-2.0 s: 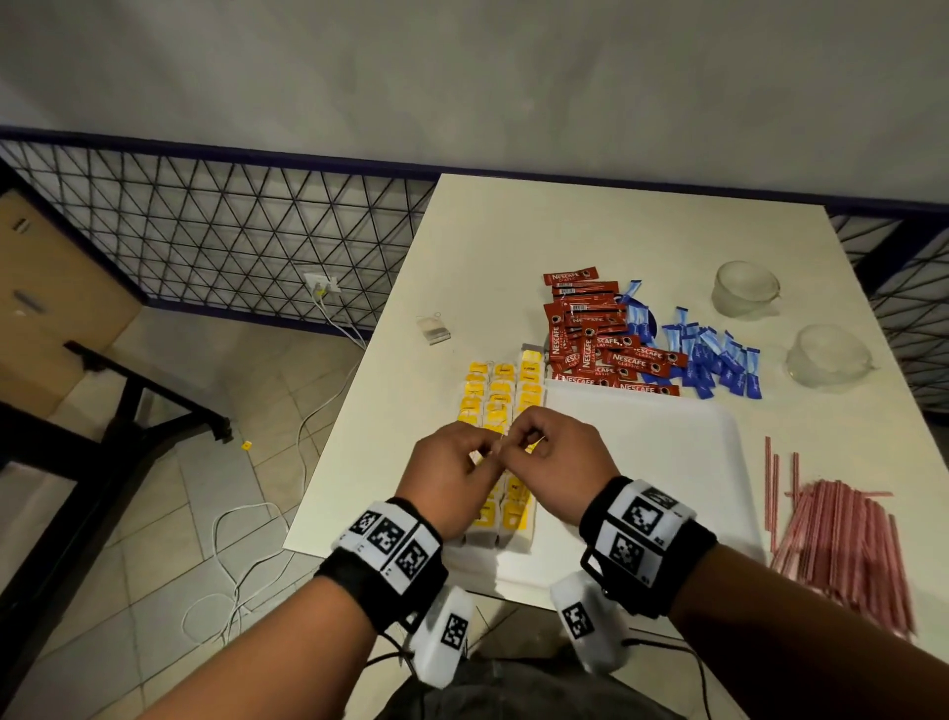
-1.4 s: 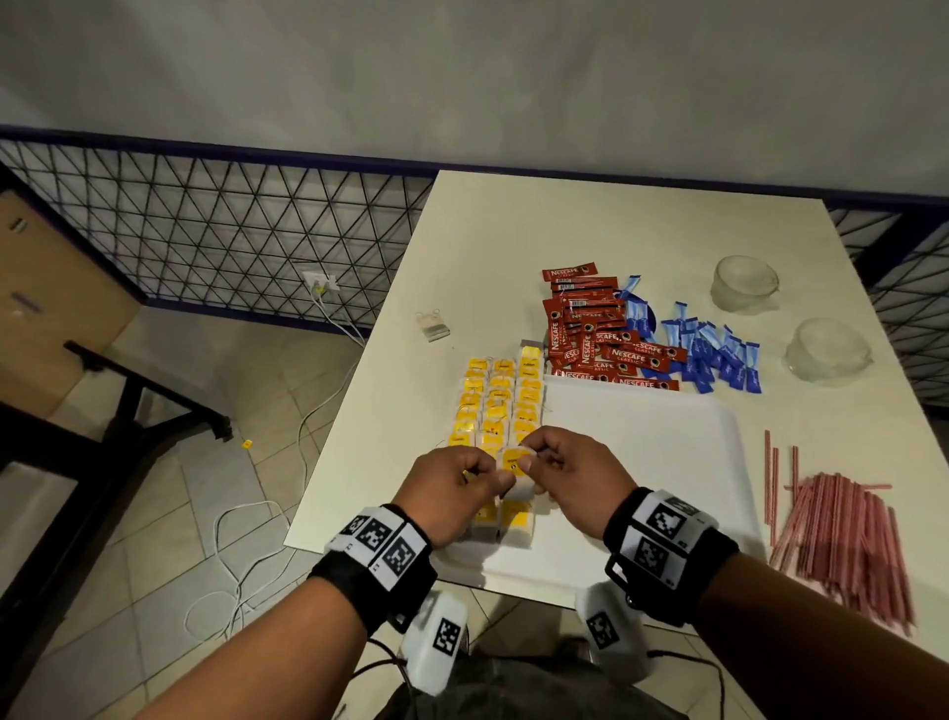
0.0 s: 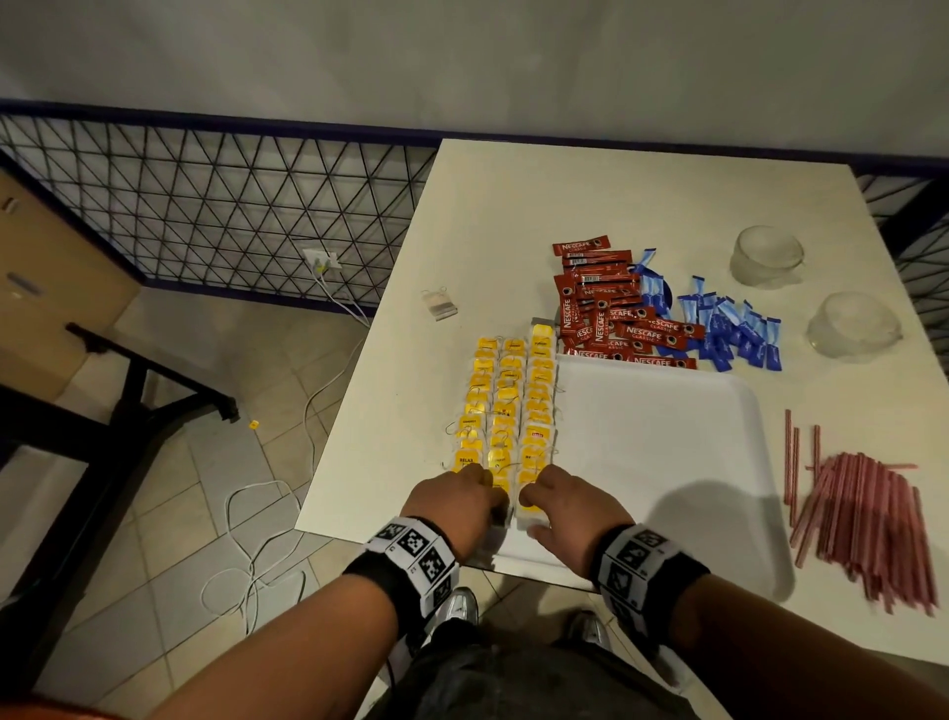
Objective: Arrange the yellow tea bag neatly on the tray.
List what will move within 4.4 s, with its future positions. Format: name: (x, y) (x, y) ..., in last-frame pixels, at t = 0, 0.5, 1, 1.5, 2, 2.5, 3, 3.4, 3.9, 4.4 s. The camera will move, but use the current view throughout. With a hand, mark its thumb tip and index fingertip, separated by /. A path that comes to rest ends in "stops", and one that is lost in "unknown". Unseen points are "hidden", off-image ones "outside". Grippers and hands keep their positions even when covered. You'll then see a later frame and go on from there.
yellow-tagged tea bag: hidden hidden (463, 465) (486, 434) (503, 423) (493, 509) (499, 508) (503, 503) (504, 499) hidden
left hand: (498, 514)/(503, 505) (497, 514)/(504, 505) (414, 390)/(471, 429) (422, 397)/(482, 442) (492, 435)/(494, 442) (485, 520)/(458, 527) (480, 507)/(483, 500) (489, 521)/(507, 503) (492, 516)/(503, 496) (400, 377)/(483, 394)
right hand: (524, 520)/(514, 493) (519, 523)/(515, 488) (492, 476)/(478, 445) (487, 439)/(490, 434) (503, 441)/(512, 405) (539, 499)/(537, 499) (540, 515)/(534, 506) (529, 524)/(524, 497) (523, 518)/(522, 496) (458, 486)/(466, 456)

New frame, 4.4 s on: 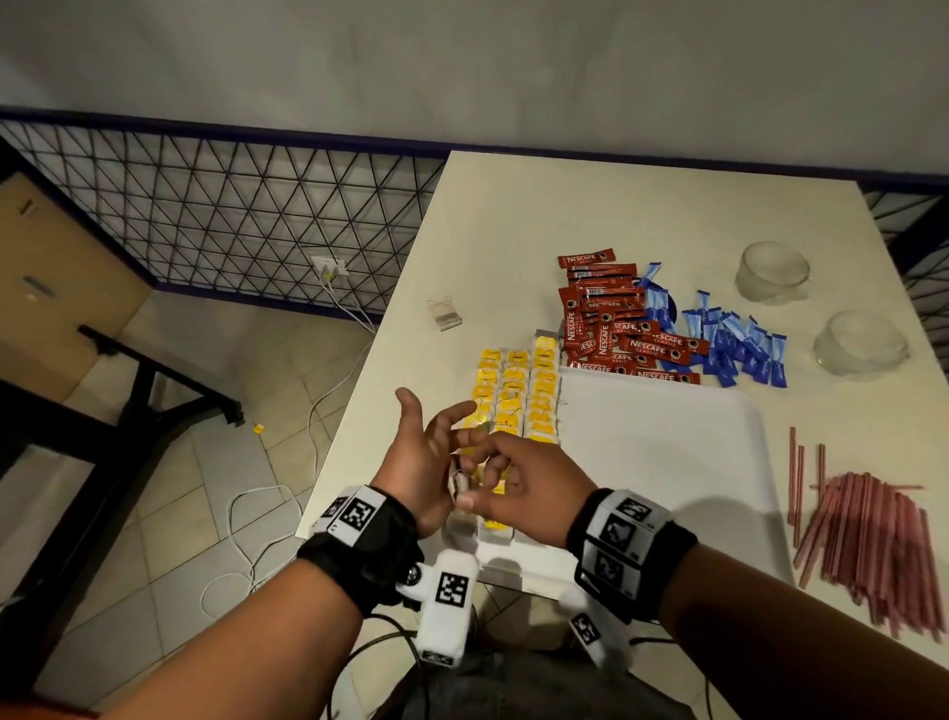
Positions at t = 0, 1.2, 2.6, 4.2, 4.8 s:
yellow-tagged tea bag: (463, 484) (469, 460) (464, 508) (460, 523) (460, 523)
left hand: (403, 388)/(486, 406) (476, 474)/(477, 464) (447, 562)/(454, 554) unknown
right hand: (458, 499)/(467, 468) (473, 454)/(468, 454) (498, 534)/(488, 509) unknown

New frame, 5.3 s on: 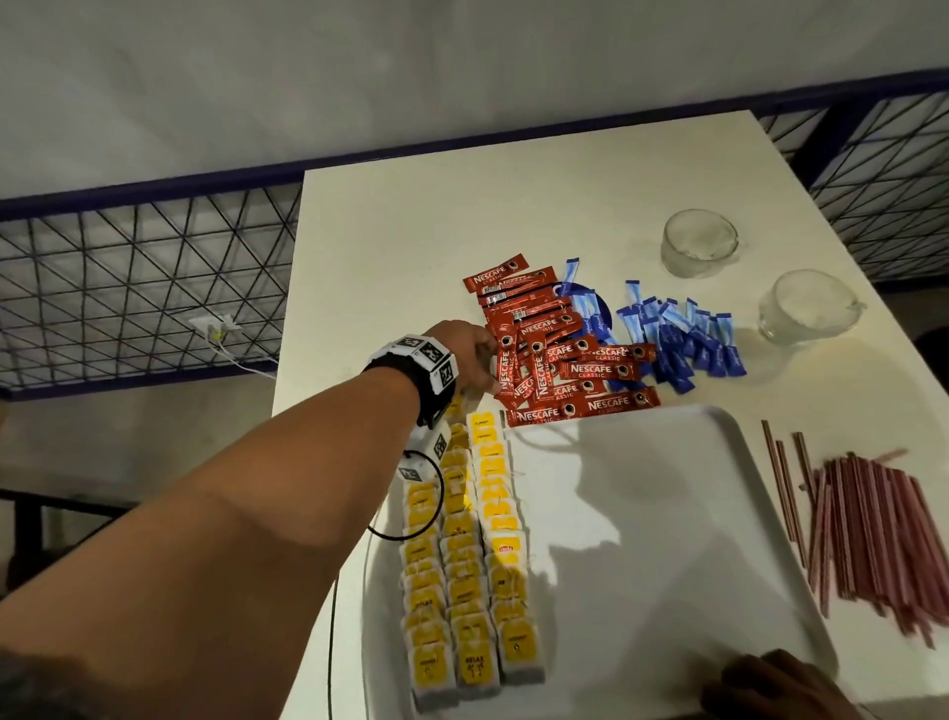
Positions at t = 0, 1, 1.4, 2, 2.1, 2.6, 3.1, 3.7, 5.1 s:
yellow-tagged tea bag: hidden hidden hidden hidden hidden hidden hidden (594, 549) (476, 631)

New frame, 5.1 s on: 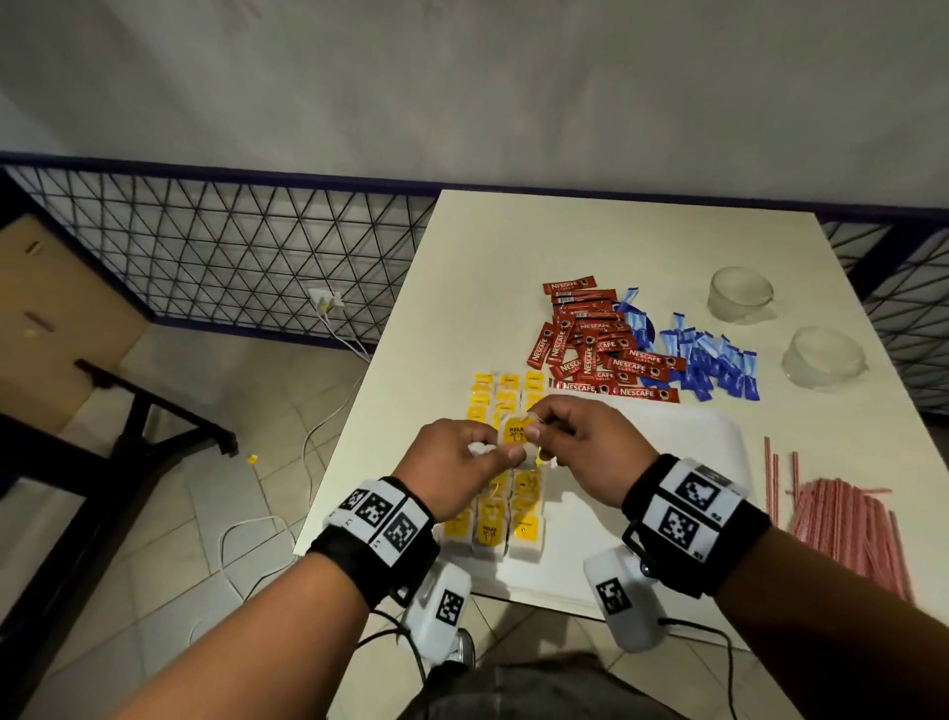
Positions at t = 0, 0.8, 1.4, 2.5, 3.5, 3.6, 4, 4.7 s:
yellow-tagged tea bag: (516, 432) (524, 547) (522, 545) (513, 546) stops
yellow-tagged tea bag: hidden hidden hidden (484, 484) (481, 530) (482, 540) stops
left hand: (522, 448)/(505, 464) (443, 526)/(441, 538) (444, 536)/(431, 548) (417, 435)/(449, 488) (452, 520)/(449, 530) (442, 524)/(438, 533) (437, 533)/(430, 543) (479, 575)/(492, 555)
right hand: (526, 427)/(528, 437) (531, 540)/(538, 543) (512, 563)/(511, 542) (496, 481)/(499, 480) (481, 519)/(481, 513) (482, 527)/(482, 520) (487, 532)/(488, 527) (488, 525)/(492, 515)

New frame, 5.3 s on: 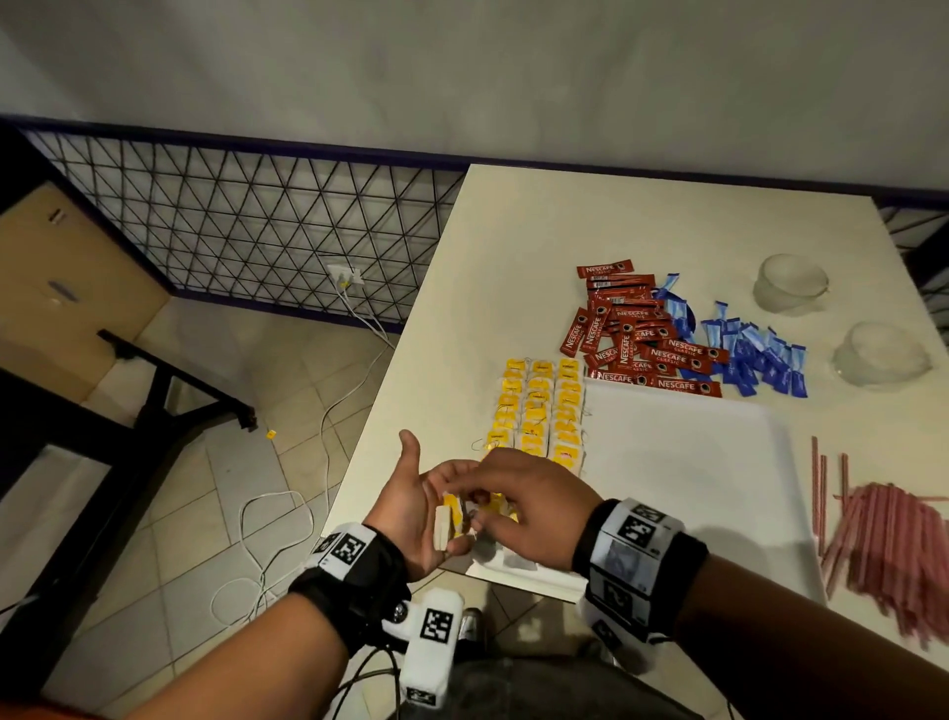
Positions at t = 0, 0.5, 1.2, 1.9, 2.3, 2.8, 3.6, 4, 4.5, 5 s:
yellow-tagged tea bag: (466, 514) (484, 492) (490, 481) (484, 533) (493, 535) stops
yellow-tagged tea bag: (442, 526) hidden hidden hidden hidden hidden hidden (498, 496) (531, 474) (540, 481)
left hand: (407, 425)/(486, 474) (468, 446)/(481, 469) (515, 500)/(489, 479) (486, 538)/(490, 527) (483, 520)/(489, 508) (496, 550)/(487, 537) (489, 465)/(504, 479) (449, 412)/(520, 438) (530, 475)/(529, 461) (547, 456)/(537, 465)
right hand: (476, 513)/(443, 485) (487, 478)/(481, 478) (494, 461)/(508, 471) (557, 546)/(555, 536) (549, 550)/(549, 529) (549, 551)/(549, 529) (541, 538)/(545, 521) (497, 506)/(505, 488) (543, 477)/(554, 473) (552, 484)/(556, 475)

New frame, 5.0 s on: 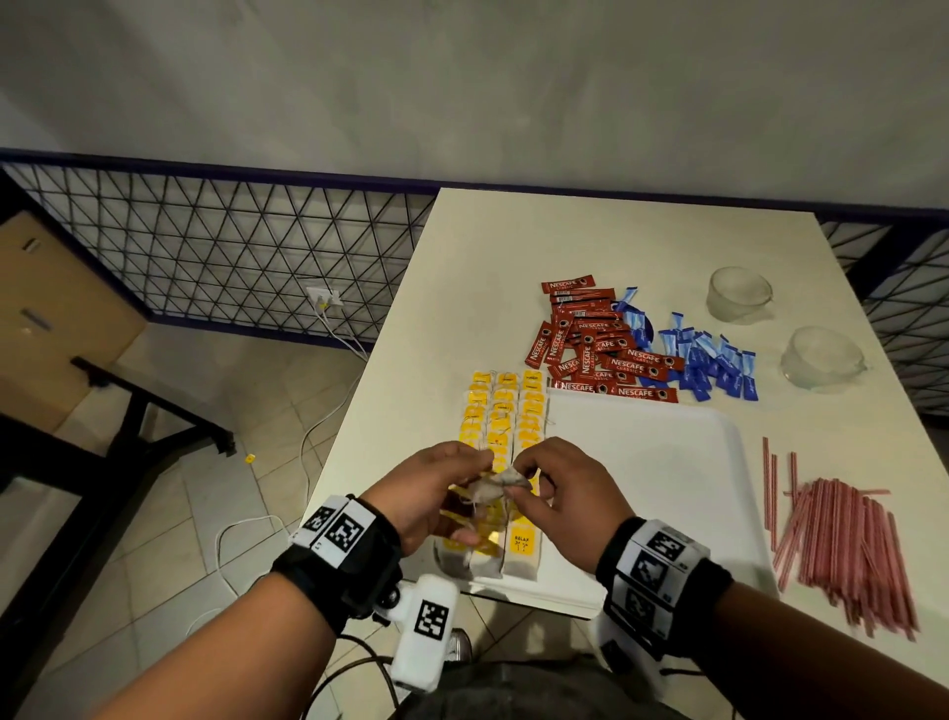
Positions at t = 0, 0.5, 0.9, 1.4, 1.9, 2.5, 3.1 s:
yellow-tagged tea bag: (495, 485) (493, 477) (501, 457) (504, 484) (523, 558) stops
left hand: (499, 461)/(492, 470) (480, 457)/(481, 438) (505, 456)/(502, 429) (518, 496)/(496, 507) (434, 531)/(430, 525) (444, 543)/(429, 539) (449, 536)/(448, 515)
right hand: (507, 488)/(511, 480) (508, 509)/(506, 476) (497, 470)/(499, 458) (513, 483)/(521, 486) (537, 559)/(539, 554) (519, 577)/(511, 547) (523, 548)/(542, 537)

